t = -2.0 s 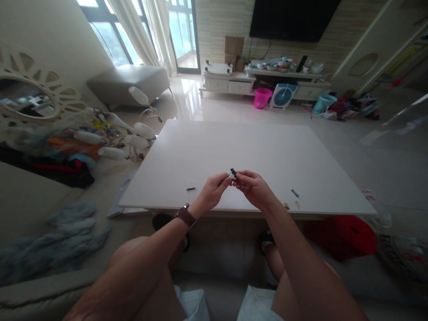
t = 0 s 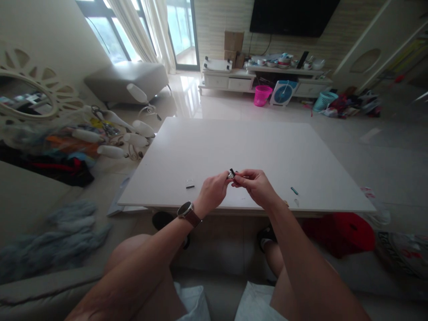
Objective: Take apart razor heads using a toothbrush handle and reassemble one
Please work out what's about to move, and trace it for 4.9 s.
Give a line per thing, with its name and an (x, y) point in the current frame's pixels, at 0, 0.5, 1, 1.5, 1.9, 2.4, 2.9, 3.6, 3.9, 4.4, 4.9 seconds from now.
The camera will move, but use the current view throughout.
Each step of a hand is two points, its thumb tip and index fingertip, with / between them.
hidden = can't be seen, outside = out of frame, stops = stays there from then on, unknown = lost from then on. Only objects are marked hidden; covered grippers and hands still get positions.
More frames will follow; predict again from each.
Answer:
silver and black razor handle: (227, 178) (229, 181) (225, 176) (226, 179) (221, 180) (219, 184) (229, 183) (232, 172) stops
green and black razor head: (233, 174) (235, 176) (232, 171) (233, 173) (225, 165) (217, 164) (231, 161) (239, 156) stops
left hand: (230, 179)/(229, 184) (233, 181)/(232, 186) (231, 176)/(231, 182) (232, 179)/(232, 185) (223, 165)/(223, 181) (220, 163)/(223, 176) (226, 159)/(238, 171) (239, 172)/(237, 172) (240, 173)/(238, 173) (241, 176)/(236, 174) (241, 178)/(236, 173)
right hand: (234, 178)/(235, 178) (237, 179)/(237, 180) (238, 172)/(233, 169) (237, 177)/(232, 173) (238, 170)/(234, 164) (232, 171)/(234, 169) (228, 165)/(230, 167) (238, 159)/(238, 159) (236, 160)/(236, 160) stops

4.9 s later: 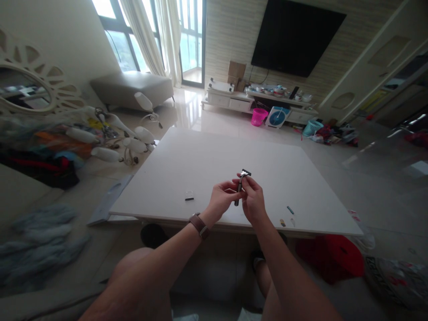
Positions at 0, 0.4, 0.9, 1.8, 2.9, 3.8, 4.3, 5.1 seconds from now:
green and black razor head: (246, 172) (243, 171) (242, 172) (244, 176) (237, 162) (240, 166) stops
left hand: (248, 194)/(241, 189) (248, 194)/(243, 189) (248, 196)/(242, 190) (249, 199)/(241, 194) (236, 181)/(237, 178) (239, 188)/(241, 182) stops

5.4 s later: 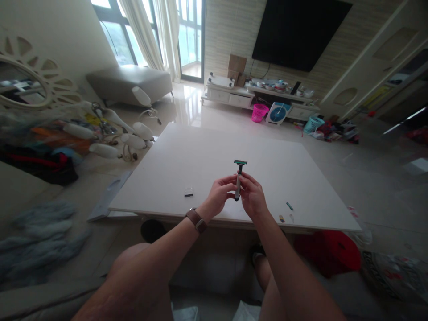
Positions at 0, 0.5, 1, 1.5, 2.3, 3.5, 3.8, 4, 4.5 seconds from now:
silver and black razor handle: (238, 183) (239, 183) (239, 182) (237, 185) (236, 185) (223, 173) (228, 177) (233, 187) (231, 219)
green and black razor head: (241, 161) (241, 162) (242, 162) (237, 163) (241, 167) (229, 159) (233, 165) (238, 174) (237, 207)
left hand: (239, 187)/(243, 178) (239, 189)/(243, 177) (240, 188)/(243, 177) (238, 181)/(240, 181) (237, 182)/(241, 181) (227, 169)/(231, 174) (233, 170)/(230, 183) (237, 178)/(235, 191) (237, 214)/(237, 224)
right hand: (240, 177)/(240, 173) (239, 177)/(240, 173) (240, 176)/(240, 173) (237, 178)/(236, 174) (236, 183)/(234, 175) (274, 204)/(270, 200) (282, 228)/(279, 226) (297, 265)/(292, 264) (306, 282)/(298, 265)

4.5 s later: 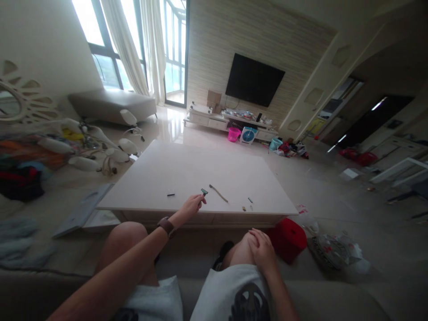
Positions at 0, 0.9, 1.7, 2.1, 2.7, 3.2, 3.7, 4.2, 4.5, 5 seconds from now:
silver and black razor handle: (201, 199) (213, 181) (206, 178) (208, 184) (207, 178) (208, 184) (209, 182) stops
green and black razor head: (205, 191) (216, 174) (206, 172) (209, 177) (207, 172) (209, 177) (212, 175) stops
left hand: (205, 195)/(205, 203) (216, 178)/(217, 184) (206, 176)/(209, 180) (209, 179)/(208, 184) unknown
right hand: (252, 239)/(249, 232) (221, 181)/(223, 180) (206, 176)/(205, 176) (208, 180)/(208, 181) (206, 177)/(207, 178) (207, 182)/(208, 182) (210, 181)/(212, 180) (209, 182)/(210, 182) (212, 181)/(212, 180) (213, 177)/(214, 176)

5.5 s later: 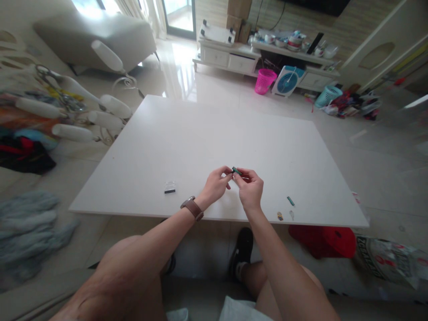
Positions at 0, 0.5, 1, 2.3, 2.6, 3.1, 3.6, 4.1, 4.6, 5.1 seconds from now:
silver and black razor handle: (225, 176) (226, 177) (226, 175) (234, 171) (235, 170) (235, 170) (233, 171) (228, 173) stops
left hand: (234, 174)/(235, 177) (236, 175)/(237, 178) (234, 174)/(236, 177) (232, 173)/(237, 167) (232, 173)/(238, 168) (231, 172)/(237, 167) (232, 173)/(236, 170) (236, 171)/(236, 177) stops
right hand: (235, 173)/(236, 169) (236, 172)/(237, 169) (236, 173)/(237, 169) (242, 175)/(241, 172) (242, 176)/(242, 172) (241, 175)/(243, 171) (243, 169)/(243, 168) stops

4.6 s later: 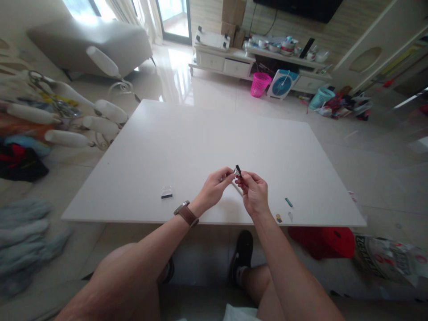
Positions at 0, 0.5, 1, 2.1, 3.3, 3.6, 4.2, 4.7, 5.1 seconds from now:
silver and black razor handle: (226, 177) (227, 178) (227, 178) (232, 178) (226, 174) (214, 180) (213, 189) (211, 201) (211, 201)
green and black razor head: (239, 171) (239, 171) (239, 172) (241, 172) (246, 170) (244, 171) (241, 171) (236, 174) (231, 178)
left hand: (235, 175)/(234, 181) (235, 175)/(235, 181) (236, 177)/(235, 182) (239, 179)/(238, 184) (231, 174)/(229, 180) (217, 182)/(221, 182) (212, 196)/(214, 188) (230, 175)/(231, 178) (230, 172)/(229, 179)
right hand: (241, 172)/(241, 173) (242, 172)/(242, 173) (241, 173)/(241, 173) (245, 172)/(244, 174) (249, 170)/(249, 172) (247, 171)/(248, 172) (242, 173)/(244, 172) (238, 177)/(239, 176) (234, 177)/(235, 173)

